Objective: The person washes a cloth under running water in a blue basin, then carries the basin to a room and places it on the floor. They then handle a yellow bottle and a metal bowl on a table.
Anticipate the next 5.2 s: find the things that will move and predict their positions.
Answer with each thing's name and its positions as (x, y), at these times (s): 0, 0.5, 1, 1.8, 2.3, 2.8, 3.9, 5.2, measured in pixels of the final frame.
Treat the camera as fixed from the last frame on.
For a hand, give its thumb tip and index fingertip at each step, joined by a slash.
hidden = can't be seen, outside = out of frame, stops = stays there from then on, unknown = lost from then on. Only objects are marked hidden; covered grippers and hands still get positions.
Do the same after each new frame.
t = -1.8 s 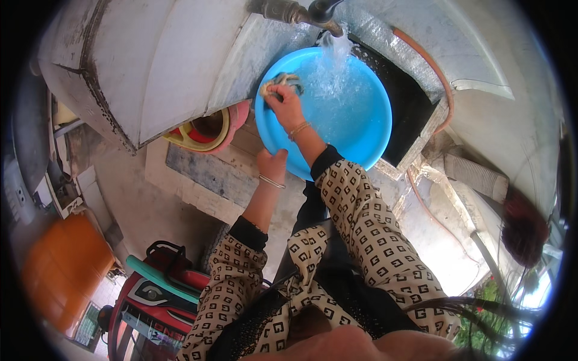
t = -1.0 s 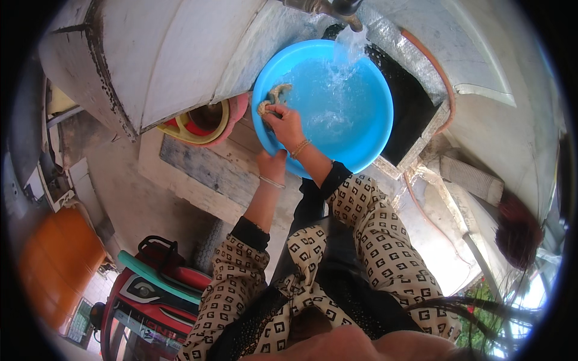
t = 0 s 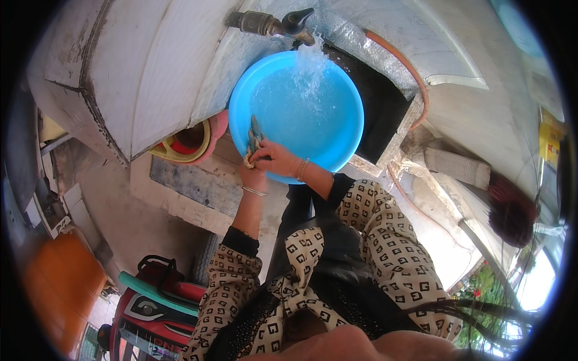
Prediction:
blue plastic basin: (296, 116) (302, 120) (297, 111) (319, 90) (336, 90) stops
beige and grey cloth: (254, 141) (325, 136) (272, 98) (331, 110) (313, 93) (299, 84) hidden (277, 89)
left hand: (266, 157)/(262, 147) (272, 163)/(269, 154) (264, 149)/(262, 151) (286, 107)/(282, 106) (290, 95)/(308, 94) (291, 84)/(304, 77) (279, 72)/(303, 64) (269, 68)/(293, 61)
right hand: (259, 165)/(253, 161) (336, 132)/(332, 127) (267, 135)/(254, 121) (329, 113)/(331, 107) (310, 109)/(308, 94) (299, 92)/(302, 87) (288, 73)/(288, 52) (282, 103)/(283, 72)

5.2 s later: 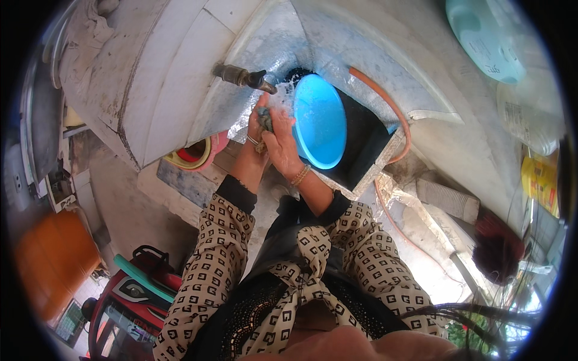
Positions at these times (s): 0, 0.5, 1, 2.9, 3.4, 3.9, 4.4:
beige and grey cloth: (265, 119) (287, 118) (287, 122) (289, 121) (297, 100) (297, 115) (324, 101)
left hand: (260, 101)/(281, 97) (274, 105)/(289, 100) (274, 108)/(283, 101) (280, 96)/(293, 96) (285, 79)/(292, 77) (291, 101)/(296, 103) (300, 81)/(322, 85)
right hand: (267, 131)/(270, 106) (285, 90)/(290, 76) (287, 98)/(283, 99) (282, 97)/(286, 98) (272, 73)/(269, 55) (270, 76)/(270, 62) (341, 115)/(334, 99)

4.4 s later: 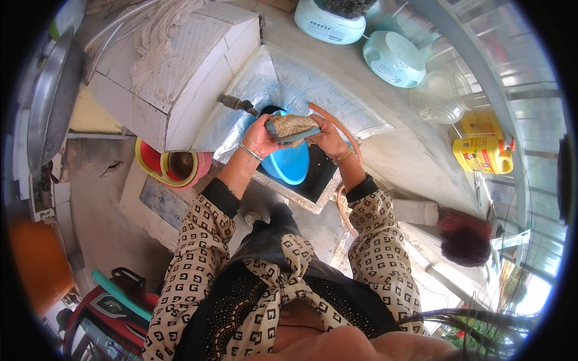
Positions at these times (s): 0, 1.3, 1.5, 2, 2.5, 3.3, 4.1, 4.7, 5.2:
beige and grey cloth: (292, 128) (324, 128) (315, 130) (317, 127) (311, 138) (321, 106) hidden hidden hidden
left hand: (274, 113)/(290, 116) (302, 113)/(329, 124) (310, 105)/(330, 117) (322, 132)/(329, 126) (328, 145)/(319, 138) (327, 113)/(316, 118) (308, 120)/(316, 111) (322, 140)/(307, 138) (312, 145)/(312, 139)
right hand: (305, 138)/(300, 126) (337, 107)/(337, 91) (307, 176)/(302, 164) (334, 124)/(336, 105) (324, 124)/(323, 111) (333, 125)/(324, 110) (311, 130)/(309, 128) (325, 143)/(317, 127) (313, 134)/(313, 119)

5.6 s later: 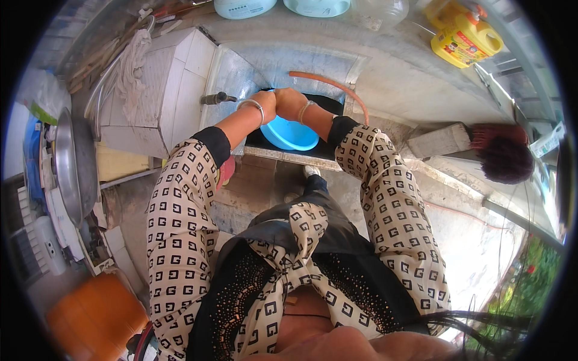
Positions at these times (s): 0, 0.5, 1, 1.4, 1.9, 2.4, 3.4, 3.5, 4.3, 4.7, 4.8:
blue plastic basin: (290, 129) (290, 129) (290, 129) (286, 122) (303, 109) (299, 131) (269, 141) (269, 141) (266, 131) (287, 138) (303, 135)
beige and grey cloth: hidden hidden (290, 99) (240, 212) (240, 193) (253, 185) (270, 190) (271, 191) (272, 177) (278, 196) (287, 196)
left hand: (270, 107)/(269, 108) (272, 98)/(275, 89) (273, 102)/(278, 87) (238, 207)/(244, 211) (240, 187)/(241, 184) (257, 168)/(262, 170) (263, 177)/(264, 180) (263, 177)/(264, 180) (263, 162)/(265, 164) (277, 179)/(277, 180) (285, 175)/(284, 175)
right hand: (275, 104)/(276, 102) (274, 114)/(273, 108) (306, 96)/(280, 79) (277, 149)/(284, 143) (334, 95)/(331, 96) (320, 147)/(323, 138) (228, 104)/(229, 93) (229, 101)/(231, 92) (228, 94)/(224, 90) (235, 93)/(233, 82) (266, 80)/(265, 63)

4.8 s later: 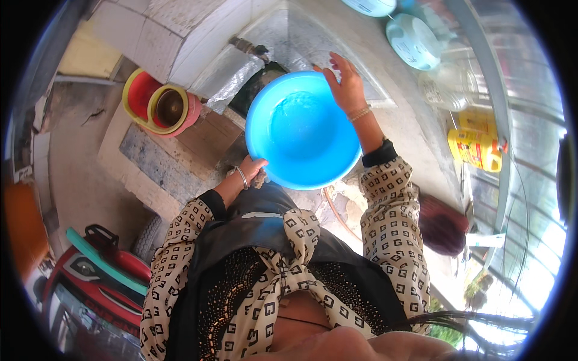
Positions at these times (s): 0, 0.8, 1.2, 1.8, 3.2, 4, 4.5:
blue plastic basin: (303, 130) (331, 101) (352, 103) (346, 117) (274, 104) (273, 96) (271, 99)
beige and grey cloth: (259, 178) hidden hidden (291, 85) (247, 150) (250, 148) (245, 150)
left hand: (267, 157)/(265, 156) (284, 113)/(290, 78) (288, 80)/(323, 67) (283, 103)/(319, 87) (246, 133)/(244, 140) (249, 130)/(243, 139) (244, 132)/(240, 138)
right hand: (326, 70)/(333, 55) (292, 138)/(282, 139) (285, 109)/(274, 109) (336, 170)/(334, 168) (269, 44)/(259, 46) (347, 134)/(326, 131) (406, 330)/outside

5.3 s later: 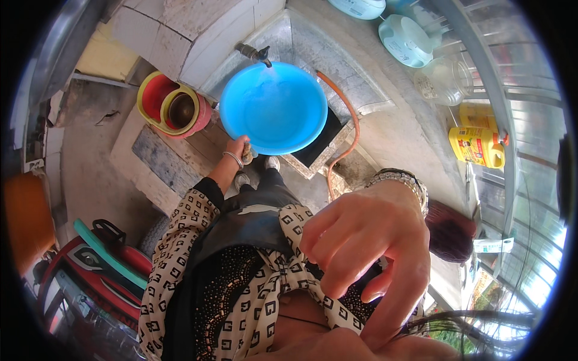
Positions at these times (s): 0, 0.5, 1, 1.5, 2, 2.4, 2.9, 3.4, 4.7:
left hand: (249, 138)/(241, 145) (249, 140)/(245, 147) (250, 142)/(248, 147) (250, 139)/(248, 142) (251, 139)/(247, 143) (251, 135)/(250, 136) (250, 135)/(249, 134) (253, 135)/(250, 139) (247, 138)/(247, 135)
right hand: (384, 306)/(360, 334) (292, 68)/(289, 67) (262, 52)/(276, 56) (267, 54)/(279, 47) (271, 55)/(273, 44) unknown

